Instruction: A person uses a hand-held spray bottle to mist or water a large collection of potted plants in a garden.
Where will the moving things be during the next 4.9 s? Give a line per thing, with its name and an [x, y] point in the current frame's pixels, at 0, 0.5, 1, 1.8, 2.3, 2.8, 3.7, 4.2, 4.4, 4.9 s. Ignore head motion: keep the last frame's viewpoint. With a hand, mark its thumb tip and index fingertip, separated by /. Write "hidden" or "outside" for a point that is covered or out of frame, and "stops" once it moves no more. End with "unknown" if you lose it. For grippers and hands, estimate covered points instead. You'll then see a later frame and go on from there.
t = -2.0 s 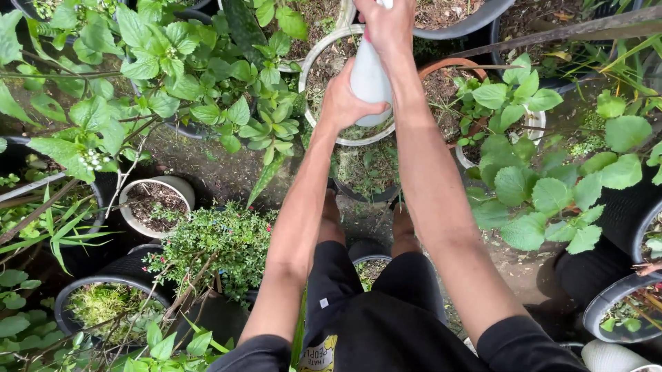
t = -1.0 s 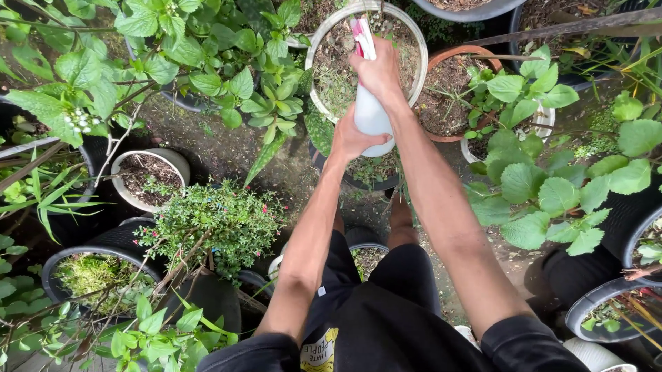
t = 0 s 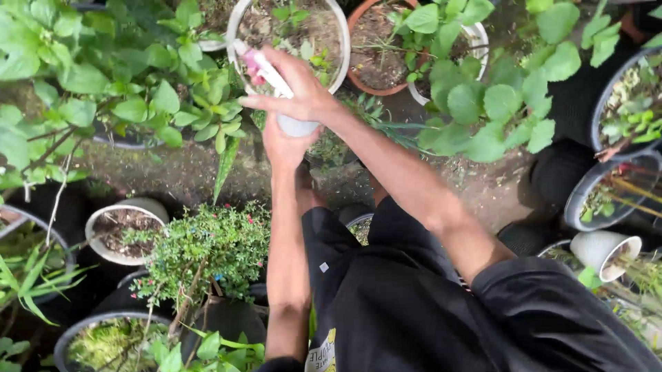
white spray bottle with pink trigger: [287, 105] [435, 106] [474, 87] [513, 137] [599, 158] [563, 123] [600, 119] [640, 73] outside outside
left hand: [319, 127]/[292, 105] [408, 154]/[411, 106] [429, 125]/[439, 80] [503, 173]/[495, 133] [587, 193]/[571, 158] [558, 142]/[541, 113] [601, 143]/[574, 122] [630, 98]/[603, 76] [661, 86]/[636, 61] outside
right hand: [245, 101]/[249, 73] [477, 41]/[484, 49] [530, 48]/[537, 38] unknown

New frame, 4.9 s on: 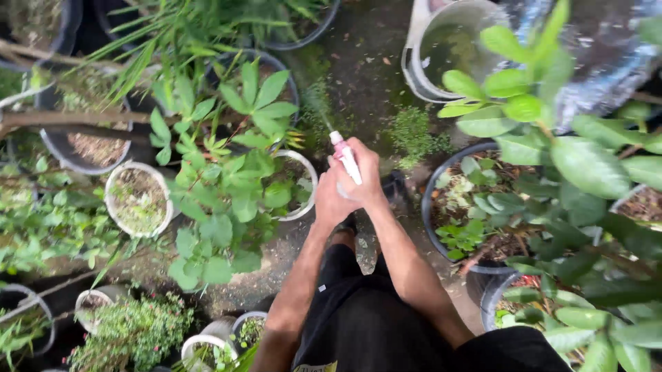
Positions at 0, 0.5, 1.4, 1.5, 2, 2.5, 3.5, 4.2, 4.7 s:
white spray bottle with pink trigger: [348, 174] [403, 155] [419, 44] [428, 63] [444, 63] outside [403, 2] outside outside
left hand: [375, 196]/[350, 164] [422, 193]/[402, 151] [457, 42]/outside [487, 42]/outside [487, 77]/[530, 26] outside [456, 20]/[471, 5] outside outside
right hand: [332, 160]/[339, 157] [383, 135]/[396, 123] [376, 80]/[427, 74] [379, 96]/[419, 97] [390, 80]/[443, 82] [401, 26]/[457, 43] outside/[405, 22] outside outside

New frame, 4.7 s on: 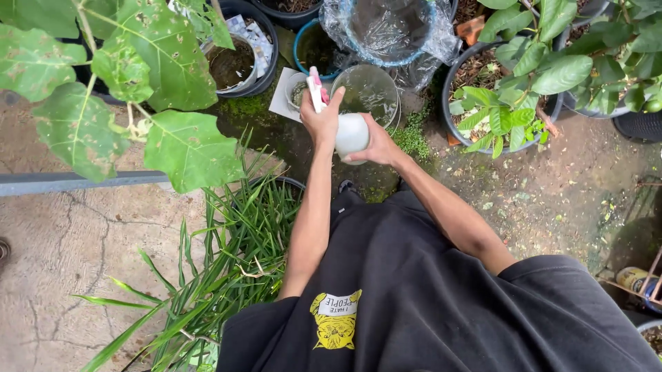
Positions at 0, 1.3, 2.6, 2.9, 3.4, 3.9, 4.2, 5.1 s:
white spray bottle with pink trigger: [344, 126] [341, 51] outside outside [332, 7] [326, 33] [326, 67] [321, 67]
left hand: [343, 91]/[326, 94] [347, 3]/[335, 5] outside [291, 15]/[280, 21] unknown
right hand: [344, 159]/[351, 115] [336, 70]/[349, 45] [329, 11]/outside [331, 6]/outside [326, 19]/outside [322, 49]/[331, 26] [324, 83]/[334, 65] [320, 82]/[330, 64]

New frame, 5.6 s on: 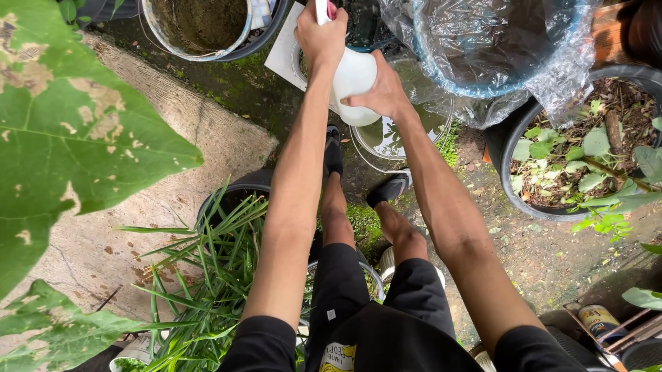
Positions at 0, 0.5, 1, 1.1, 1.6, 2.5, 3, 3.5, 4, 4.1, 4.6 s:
white spray bottle with pink trigger: [353, 75] [354, 74] [360, 72] [360, 73] [362, 76] [361, 202] [491, 370] outside [493, 295] [440, 272] [405, 239]
left hand: [341, 11]/[335, 16] [353, 4]/[342, 11] [367, 6]/[346, 9] [364, 5]/outside [366, 16]/[339, 3] [373, 166]/[341, 163] outside outside [449, 358]/[473, 271] [429, 326]/[422, 246] [424, 277]/[381, 208]
right hand: [346, 102]/[366, 68] [347, 101]/[367, 68] [351, 99]/[373, 67] [352, 100]/[373, 67] [353, 104]/[375, 70] [355, 240]/[375, 175] [424, 305]/[515, 277] outside [453, 315]/[518, 272] [435, 299]/[488, 243] [385, 190]/[398, 189]

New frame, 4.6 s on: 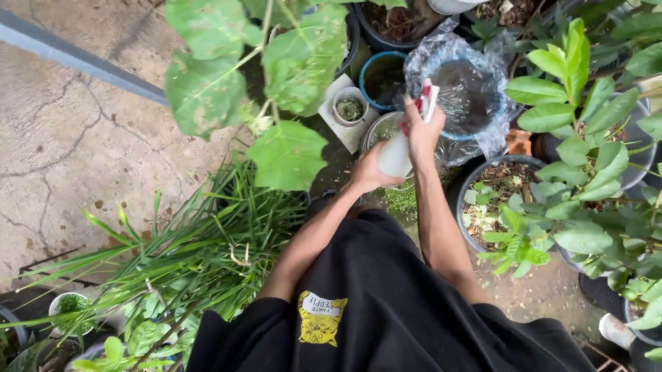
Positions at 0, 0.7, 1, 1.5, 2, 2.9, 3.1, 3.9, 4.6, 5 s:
white spray bottle with pink trigger: [401, 148] [410, 118] [416, 103] [362, 92] [259, 70] [221, 59] [197, 82] [158, 109] [118, 121] [71, 123]
left hand: [404, 184]/[388, 146] [413, 153]/[394, 115] [415, 141]/[399, 100] [347, 110]/[345, 72] [243, 94]/[247, 62] [207, 89]/[220, 58] [186, 107]/[203, 78] [148, 135]/[174, 105] [105, 137]/[141, 118] [62, 138]/[111, 122]
right hand: [405, 99]/[408, 105] [411, 76]/[419, 71] [419, 47]/[429, 54] [370, 8]/[377, 16] [273, 27]/[282, 31] [232, 7]/[244, 20] [219, 38]/[224, 47] [164, 71]/[182, 80] [126, 94]/[139, 105] [76, 107]/[78, 115]

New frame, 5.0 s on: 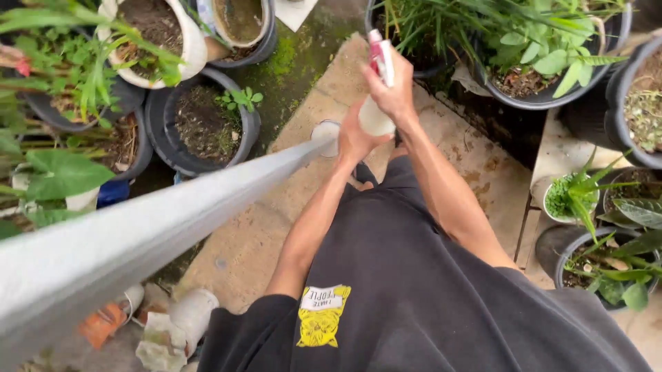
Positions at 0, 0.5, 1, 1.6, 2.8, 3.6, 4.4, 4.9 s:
white spray bottle with pink trigger: [378, 105] [373, 76] outside outside outside outside [375, 119] [290, 239]
left hand: [392, 135]/[368, 97] [388, 104]/[354, 61] [377, 2]/outside outside outside [375, 13]/[309, 14] [403, 121]/[361, 115] [324, 236]/[281, 238]
right hand: [362, 62]/[370, 60] [354, 35]/[358, 21] outside outside outside outside [350, 124]/[349, 104] [249, 250]/[252, 223]

